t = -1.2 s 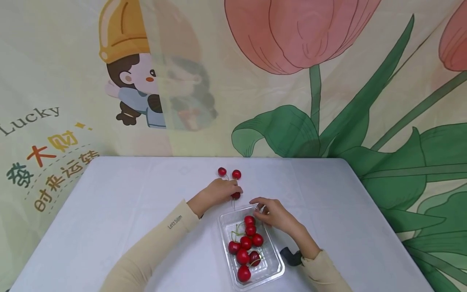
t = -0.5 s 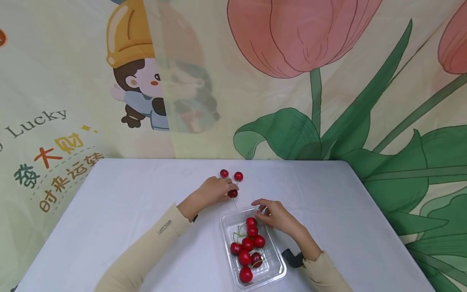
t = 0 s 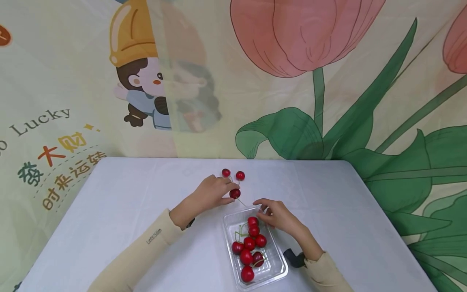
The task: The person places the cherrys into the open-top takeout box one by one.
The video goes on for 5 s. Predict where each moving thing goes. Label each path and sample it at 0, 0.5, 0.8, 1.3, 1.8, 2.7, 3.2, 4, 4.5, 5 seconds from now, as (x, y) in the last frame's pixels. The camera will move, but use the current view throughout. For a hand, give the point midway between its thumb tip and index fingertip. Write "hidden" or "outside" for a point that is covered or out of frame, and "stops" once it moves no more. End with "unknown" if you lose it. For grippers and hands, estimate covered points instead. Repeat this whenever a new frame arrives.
single dark red cherry: (235, 193) (241, 208) (241, 216) (241, 221) (244, 226) (245, 230) stops
left hand: (234, 196) (240, 210) (240, 219) (241, 224) (244, 229) (243, 233) (243, 232) (241, 211) (228, 190) (220, 178)

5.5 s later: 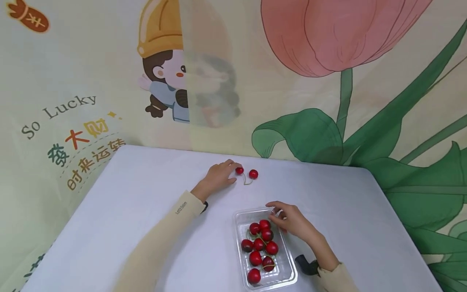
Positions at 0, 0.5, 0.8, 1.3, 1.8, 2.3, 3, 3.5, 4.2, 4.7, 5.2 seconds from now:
pair of red cherries joined by stems: (247, 173) (246, 173) (247, 173) (246, 174) (244, 175) (245, 180) (259, 202) (265, 233) (264, 242) stops
left hand: (236, 174) (242, 173) (241, 174) (240, 174) (238, 176) (238, 181) (251, 204) (255, 232) (255, 243) stops

